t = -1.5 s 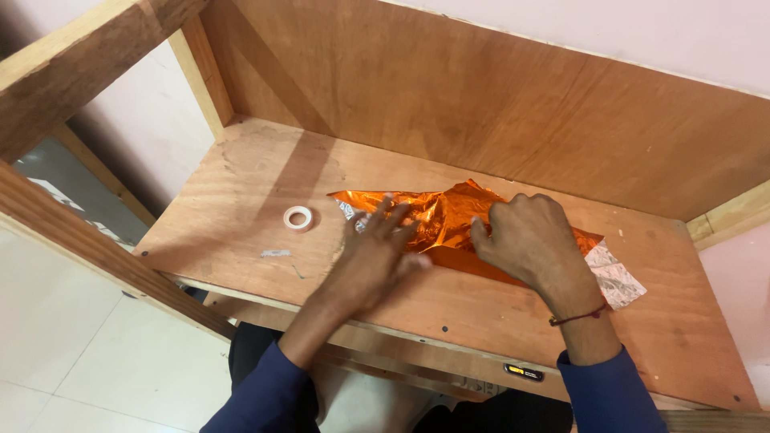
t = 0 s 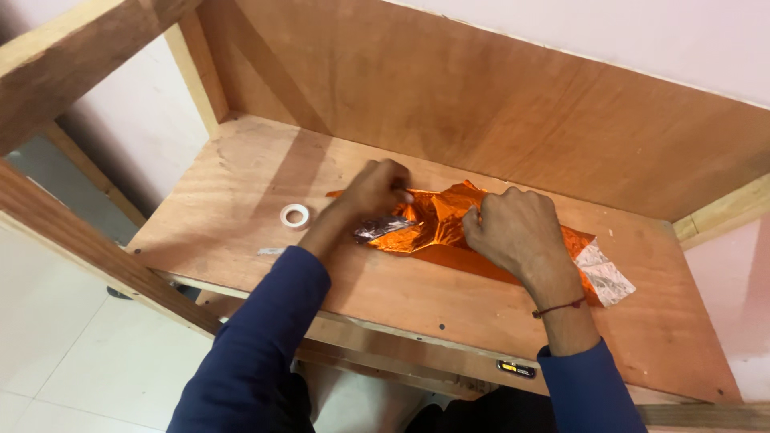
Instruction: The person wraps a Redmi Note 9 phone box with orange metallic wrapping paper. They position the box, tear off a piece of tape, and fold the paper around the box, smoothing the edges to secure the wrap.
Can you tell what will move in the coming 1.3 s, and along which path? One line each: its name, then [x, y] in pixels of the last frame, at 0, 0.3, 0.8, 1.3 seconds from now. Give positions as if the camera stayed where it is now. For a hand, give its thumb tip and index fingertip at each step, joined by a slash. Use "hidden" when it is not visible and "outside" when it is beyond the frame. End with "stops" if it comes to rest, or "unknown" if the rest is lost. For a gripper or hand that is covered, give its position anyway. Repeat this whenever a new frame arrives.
left hand: [409, 199]/[404, 192] [393, 184]/[384, 178] [365, 198]/[367, 188] [330, 167]/[344, 155]
right hand: [475, 213]/[502, 230] [460, 209]/[496, 227] [440, 215]/[482, 225] [452, 208]/[493, 223]

